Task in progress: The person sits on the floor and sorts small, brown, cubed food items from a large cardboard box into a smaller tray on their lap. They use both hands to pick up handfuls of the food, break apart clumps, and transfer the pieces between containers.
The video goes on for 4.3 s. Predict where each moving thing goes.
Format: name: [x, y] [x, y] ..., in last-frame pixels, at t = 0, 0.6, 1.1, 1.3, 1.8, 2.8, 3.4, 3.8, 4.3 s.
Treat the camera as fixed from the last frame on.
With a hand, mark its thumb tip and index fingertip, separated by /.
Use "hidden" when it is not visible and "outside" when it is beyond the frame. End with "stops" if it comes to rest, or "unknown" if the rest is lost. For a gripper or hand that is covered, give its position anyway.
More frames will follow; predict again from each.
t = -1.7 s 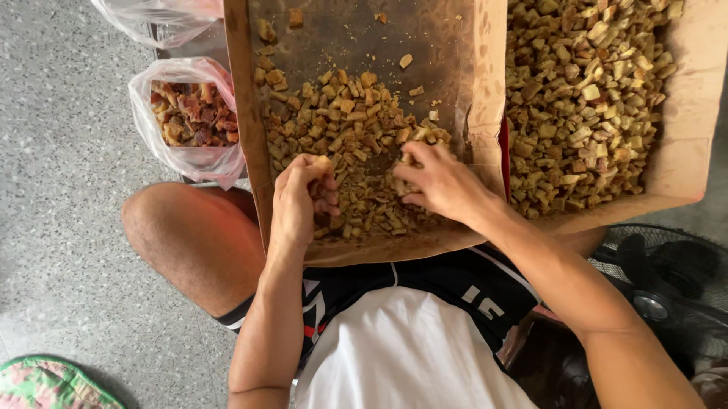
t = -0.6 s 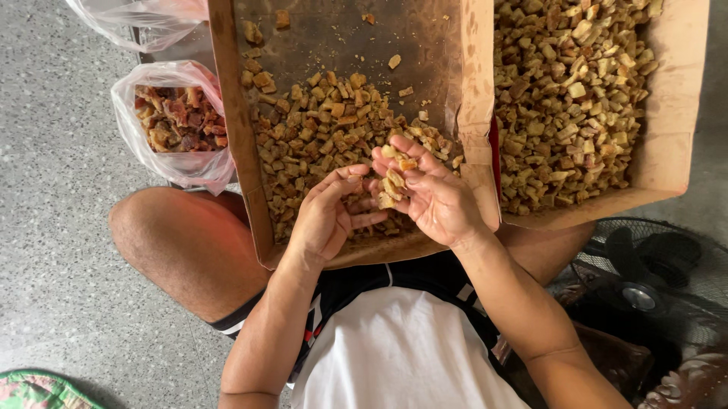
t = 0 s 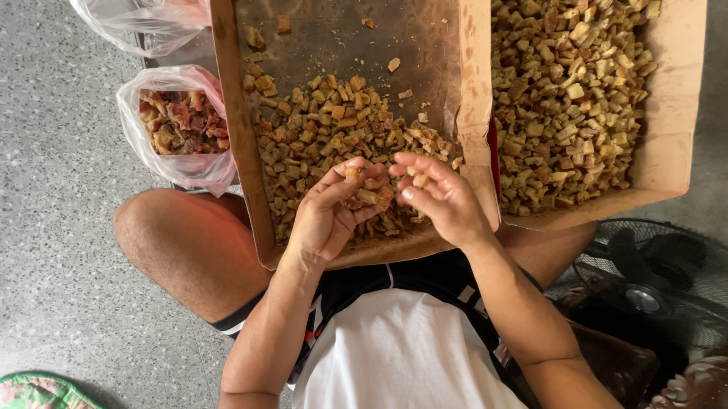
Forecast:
handful of brown food cubes: [373, 189] [372, 188] [372, 202] [368, 200] [365, 192] [302, 196] [346, 185] [350, 203] [336, 201]
left hand: [348, 175]/[360, 161] [318, 160]/[359, 152] [339, 173]/[363, 173] [359, 187]/[368, 182] [372, 196]/[373, 184] [280, 163]/[303, 167] [343, 178]/[353, 169] [356, 183]/[366, 183] [356, 190]/[363, 191]
right hand: [405, 194]/[397, 159] [408, 200]/[401, 159] [387, 212]/[387, 163] [390, 206]/[393, 156] [385, 200]/[382, 173] [265, 34]/[260, 16] [357, 189]/[353, 168] [364, 192]/[367, 177] [364, 213]/[356, 181]

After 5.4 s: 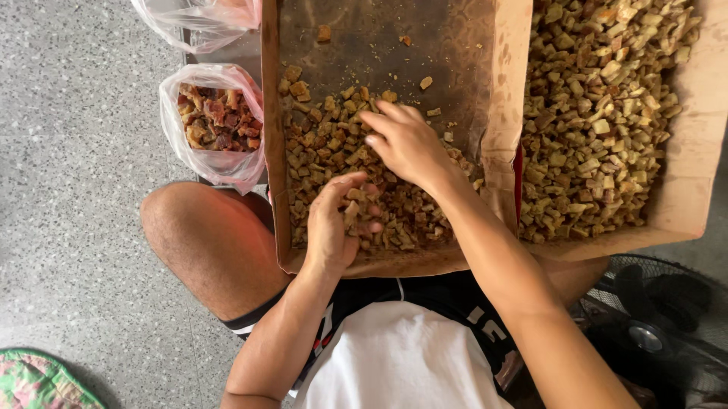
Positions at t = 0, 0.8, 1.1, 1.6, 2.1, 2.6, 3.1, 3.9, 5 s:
handful of brown food cubes: [356, 209] [350, 214] [354, 208] [367, 208] [389, 220] [599, 146] hidden hidden hidden
handful of brown food cubes: hidden hidden hidden hidden hidden hidden [390, 123] [382, 205] [359, 216]
left hand: [344, 182]/[362, 181] [340, 181]/[364, 183] [377, 198]/[381, 191] [369, 201]/[377, 193] [416, 253]/[418, 221] [364, 192]/[380, 188] [314, 174]/[333, 172] [372, 203]/[376, 195] [345, 191]/[362, 202]
right hand: [368, 143]/[361, 118] [458, 158]/[410, 157] [445, 175]/[405, 161] [439, 198]/[413, 174] [403, 194]/[381, 203] [617, 125]/[611, 114] [381, 143]/[382, 125] [388, 212]/[382, 189] [325, 145]/[296, 127]

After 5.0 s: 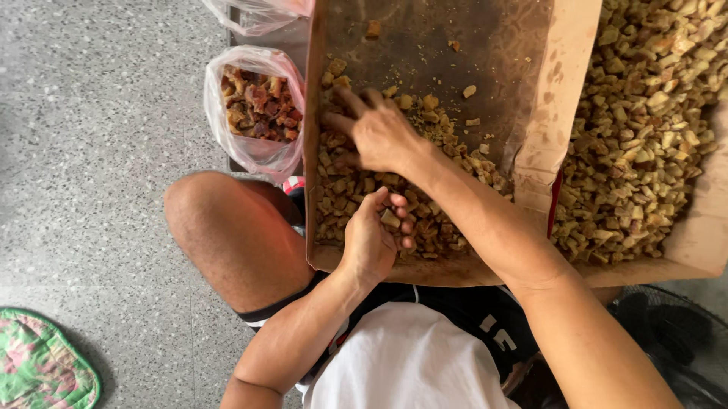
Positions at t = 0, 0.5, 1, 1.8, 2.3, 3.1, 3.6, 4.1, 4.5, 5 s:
handful of brown food cubes: [390, 218] [378, 204] [399, 202] [427, 218] [421, 206] [407, 210] [417, 218] [394, 219] [395, 216] [370, 206]
left hand: [378, 190]/[395, 204] [366, 179]/[383, 175] [401, 193]/[408, 176] [432, 222]/[430, 194] [411, 194]/[412, 189] [398, 192]/[407, 194] [414, 209]/[417, 206] [388, 197]/[407, 193] [384, 186]/[405, 194] [356, 174]/[376, 184]
right hand: [360, 139]/[333, 116] [451, 151]/[425, 146] [498, 181]/[451, 160] [460, 192]/[419, 190] [443, 186]/[419, 187] [420, 216]/[419, 201] [431, 218]/[424, 207] [455, 212]/[445, 204] [435, 158]/[424, 157] [409, 114]/[399, 93]

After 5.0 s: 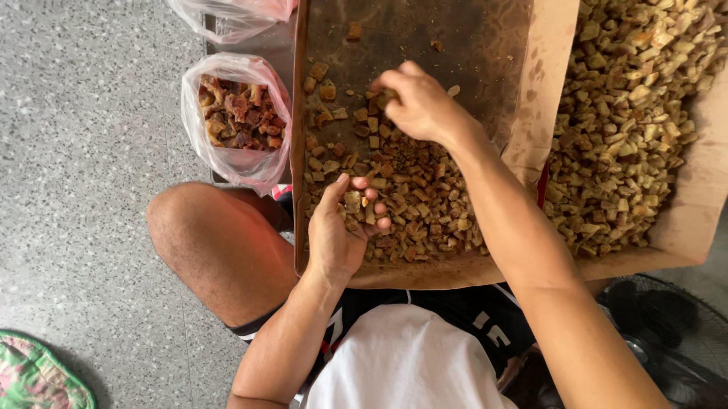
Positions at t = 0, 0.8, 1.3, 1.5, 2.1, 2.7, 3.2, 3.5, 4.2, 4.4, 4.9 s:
handful of brown food cubes: [357, 209] [373, 212] [396, 221] [398, 219] [404, 212] [486, 222] hidden hidden hidden hidden hidden
handful of brown food cubes: hidden hidden hidden hidden hidden hidden hidden hidden [350, 209] [361, 209] [374, 215]
left hand: [342, 179]/[361, 187] [360, 182]/[383, 184] [421, 224]/[413, 197] [416, 218]/[410, 200] [408, 214]/[401, 205] [429, 247]/[435, 218] [411, 210]/[413, 200] [384, 197]/[385, 193] [333, 181]/[356, 171] [346, 183]/[360, 172] [359, 182]/[382, 195]
right hand: [392, 114]/[381, 94] [466, 148]/[422, 156] [429, 191]/[393, 189] [431, 190]/[397, 196] [431, 188]/[415, 199] [517, 182]/[502, 198] [581, 142]/[580, 128] [355, 121]/[350, 108] [353, 134]/[342, 114] [356, 47]/[336, 26] [440, 43]/[438, 28]

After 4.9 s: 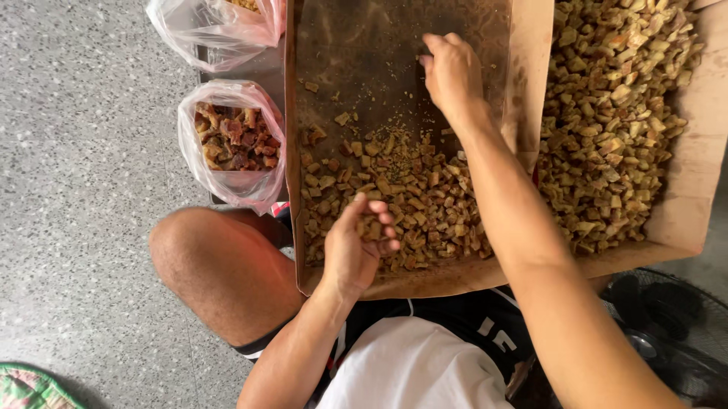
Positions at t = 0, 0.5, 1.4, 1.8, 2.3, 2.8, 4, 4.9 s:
handful of brown food cubes: [371, 227] [367, 230] [357, 229] [353, 228] [419, 200] [420, 196] [405, 205] [405, 221]
left hand: [354, 196]/[377, 207] [351, 203]/[376, 205] [418, 256]/[411, 285] [342, 198]/[363, 204] [404, 228]/[389, 196] [388, 217]/[386, 205] [391, 215]/[381, 193] [364, 216]/[365, 211]
right hand: [426, 56]/[423, 42] [353, 175]/[344, 167] [377, 192]/[357, 182] [454, 148]/[415, 142] [460, 163]/[407, 164] [469, 163]/[416, 156] [453, 187]/[405, 171] [443, 201]/[410, 183]

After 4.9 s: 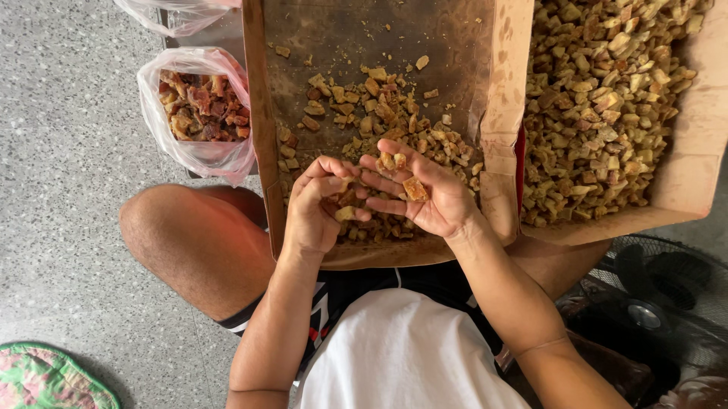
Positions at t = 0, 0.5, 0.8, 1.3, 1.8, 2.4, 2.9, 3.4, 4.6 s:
handful of brown food cubes: [381, 184] [382, 181] [382, 181] [383, 193] [646, 105] hidden hidden hidden hidden
handful of brown food cubes: hidden hidden hidden hidden hidden [342, 172] [348, 187] [361, 187] [301, 191]
left hand: [338, 180]/[339, 175] [369, 180]/[365, 171] [371, 180]/[365, 165] [419, 235]/[408, 204] [358, 196]/[342, 181] [347, 173]/[336, 160] [334, 160]/[346, 162] [329, 164]/[365, 152] [277, 155]/[299, 156]
right hand: [420, 161]/[385, 143] [414, 151]/[387, 145] [411, 154]/[384, 148] [399, 162]/[374, 173] [638, 98]/[654, 78] [349, 188]/[347, 159] [435, 151]/[407, 150] [450, 147]/[411, 140] [385, 179]/[383, 171]

